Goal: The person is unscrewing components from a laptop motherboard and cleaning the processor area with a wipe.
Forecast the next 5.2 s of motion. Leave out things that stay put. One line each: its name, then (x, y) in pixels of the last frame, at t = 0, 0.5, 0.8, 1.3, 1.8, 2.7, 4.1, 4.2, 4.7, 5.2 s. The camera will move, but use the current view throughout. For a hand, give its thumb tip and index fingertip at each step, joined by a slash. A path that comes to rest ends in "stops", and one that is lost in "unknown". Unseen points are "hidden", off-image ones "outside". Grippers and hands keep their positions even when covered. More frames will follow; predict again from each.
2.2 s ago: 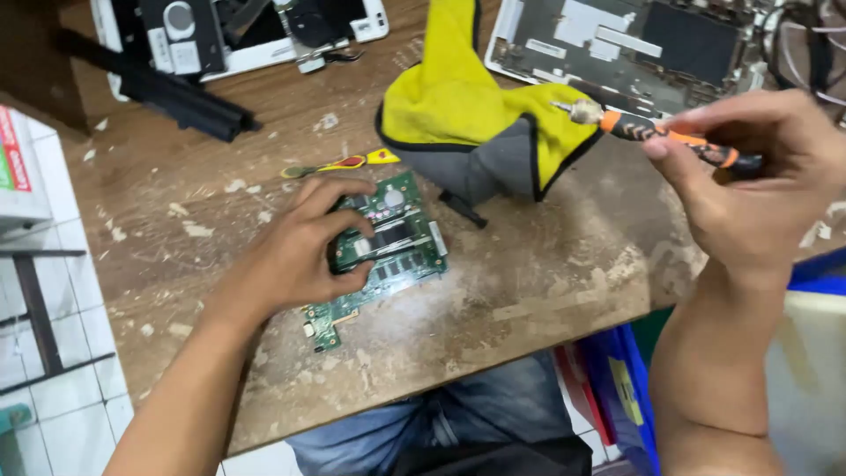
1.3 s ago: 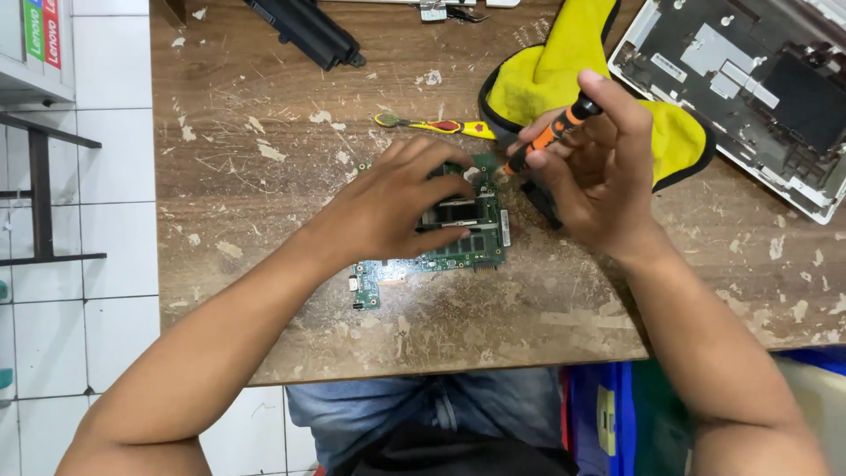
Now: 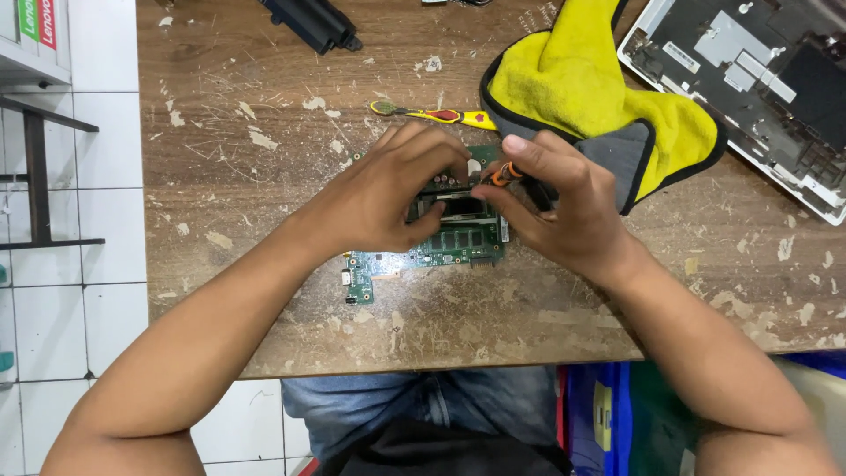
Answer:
orange and black precision screwdriver: (504, 173) (514, 165) (501, 180) (496, 172) (503, 163) (501, 167) (517, 161) (511, 173) (510, 170) (519, 180)
left hand: (438, 206)/(460, 181) (433, 182)/(461, 180) (441, 179)/(457, 183) (439, 178)/(454, 185) (440, 181)/(452, 188) (487, 193)/(491, 126) (547, 185)/(535, 151) (545, 198)/(543, 143) (549, 196)/(529, 159) (552, 201)/(541, 174)
right hand: (474, 193)/(514, 149) (479, 198)/(539, 130) (474, 195)/(496, 144) (478, 194)/(489, 135) (487, 188)/(501, 121) (484, 195)/(491, 131) (493, 194)/(486, 177) (516, 196)/(477, 183) (491, 188)/(499, 181) (490, 187)/(505, 185)

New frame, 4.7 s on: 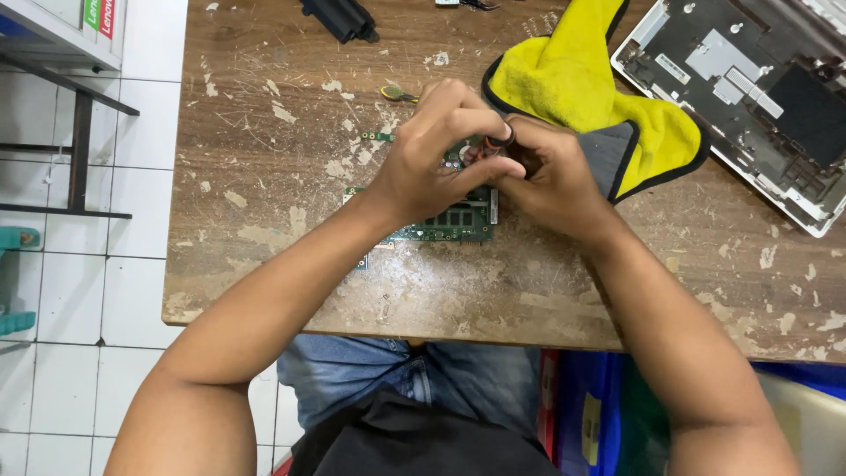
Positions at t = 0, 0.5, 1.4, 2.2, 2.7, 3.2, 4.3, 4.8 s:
left hand: (522, 169)/(503, 131) (523, 172)/(511, 144) (507, 156)/(508, 140) (493, 156)/(504, 139) (500, 163)/(508, 142) (493, 154)/(512, 137) (499, 150)/(515, 128) (507, 158)/(501, 133)
right hand: (478, 168)/(484, 160) (476, 164)/(488, 163) (472, 188)/(484, 171) (485, 170)/(474, 152) (492, 170)/(476, 152) (490, 168)/(475, 152) (474, 182)/(473, 135) (473, 171)/(477, 151)

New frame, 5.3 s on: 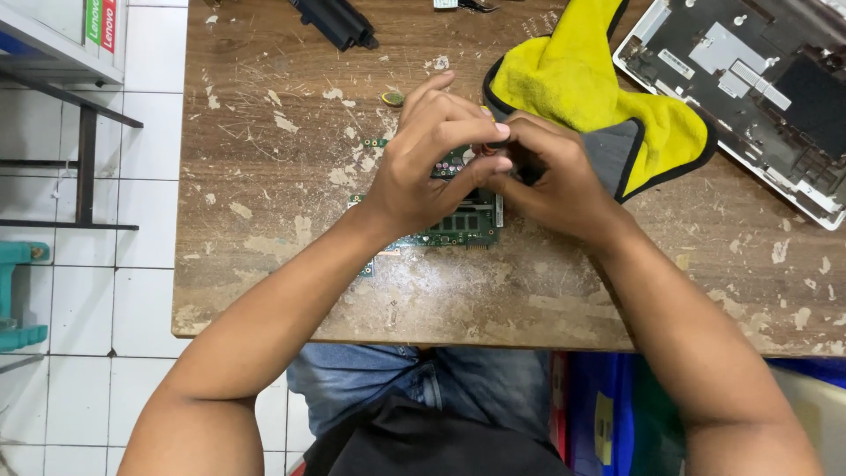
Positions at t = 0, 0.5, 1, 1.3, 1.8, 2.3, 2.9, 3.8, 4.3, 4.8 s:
orange and black precision screwdriver: (489, 149) (487, 147) (487, 147) (487, 134) (491, 145) (489, 146) (489, 152) (518, 122) (537, 117) (537, 117)
left hand: (509, 162)/(499, 131) (505, 167)/(491, 128) (506, 164)/(494, 131) (493, 148)/(498, 119) (503, 163)/(494, 130) (475, 153)/(501, 131) (478, 155)/(510, 130) (469, 131)/(485, 123) (448, 173)/(446, 157) (450, 172)/(449, 165)
right hand: (481, 174)/(482, 151) (481, 164)/(488, 153) (479, 176)/(487, 156) (481, 166)/(477, 156) (480, 171)/(477, 160) (484, 172)/(476, 163) (475, 175)/(472, 135) (496, 158)/(501, 126) (508, 135)/(526, 110) (506, 135)/(524, 114)

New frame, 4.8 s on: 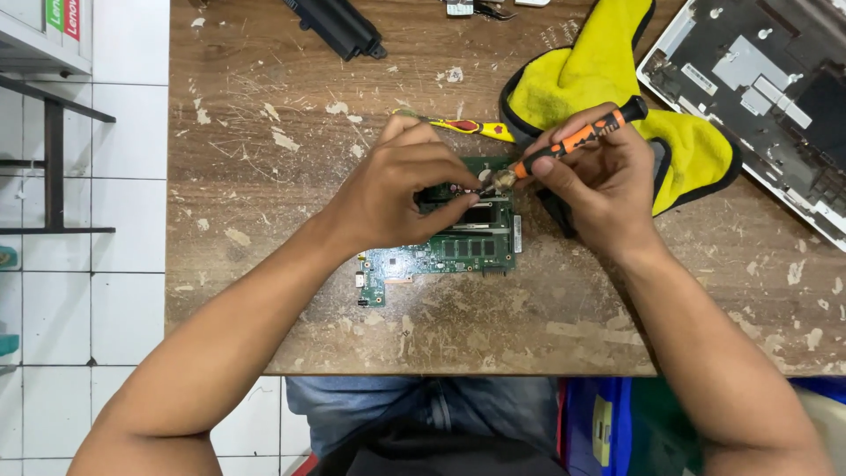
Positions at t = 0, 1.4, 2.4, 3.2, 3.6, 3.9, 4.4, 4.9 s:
orange and black precision screwdriver: (568, 144) (501, 181) (472, 213) (471, 203) (467, 208) (469, 217) (471, 204) (475, 199)
left hand: (474, 200)/(474, 194) (446, 185)/(466, 181) (443, 185)/(461, 180) (449, 182)/(463, 179) stops
right hand: (534, 162)/(554, 140) (477, 215)/(528, 143) (455, 232)/(486, 192) (460, 228)/(481, 180) (462, 230)/(481, 187) (449, 238)/(470, 188) (466, 224)/(482, 178) (462, 220)/(484, 163)

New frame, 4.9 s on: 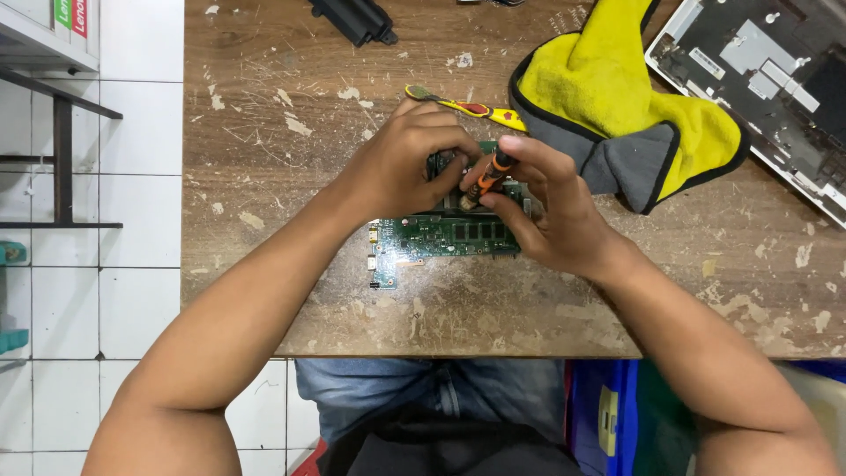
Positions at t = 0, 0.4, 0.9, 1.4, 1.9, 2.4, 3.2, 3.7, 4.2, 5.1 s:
orange and black precision screwdriver: (489, 177) (487, 180) (492, 183) (488, 186) (486, 188) (491, 176) (485, 197) (488, 191) (490, 179) (489, 181)
right hand: (475, 199)/(499, 139) (473, 207)/(498, 147) (478, 204)/(518, 149) (475, 207)/(502, 162) (472, 209)/(503, 163) (484, 204)/(518, 154) (472, 217)/(498, 186) (473, 216)/(503, 171) (480, 205)/(512, 152) (476, 207)/(505, 152)

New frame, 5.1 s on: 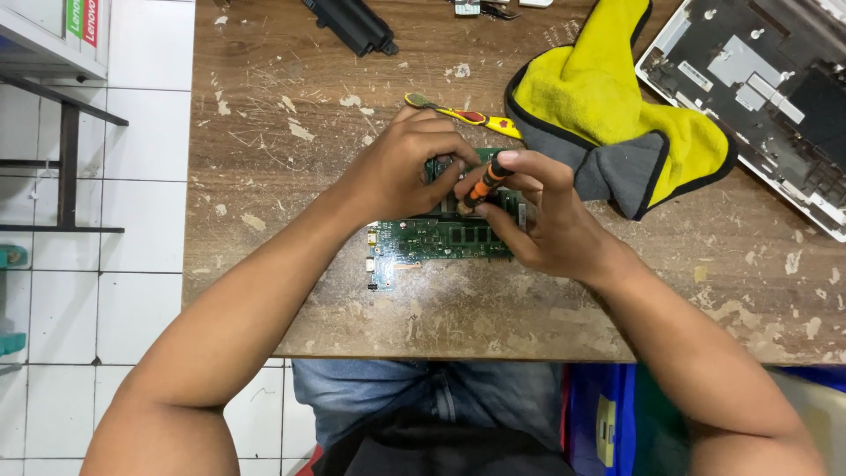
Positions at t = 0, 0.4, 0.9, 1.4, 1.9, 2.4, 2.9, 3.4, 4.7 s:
left hand: (461, 168)/(472, 168) (461, 169)/(472, 169) (459, 172)/(474, 170) (459, 173)/(476, 164) (463, 186)/(472, 169) stops
right hand: (471, 210)/(498, 156) (475, 210)/(494, 161) (466, 211)/(498, 150) (471, 213)/(493, 167) (472, 212)/(489, 163) (471, 213)/(487, 157) (461, 222)/(480, 165) (469, 211)/(485, 157) (477, 210)/(488, 154)

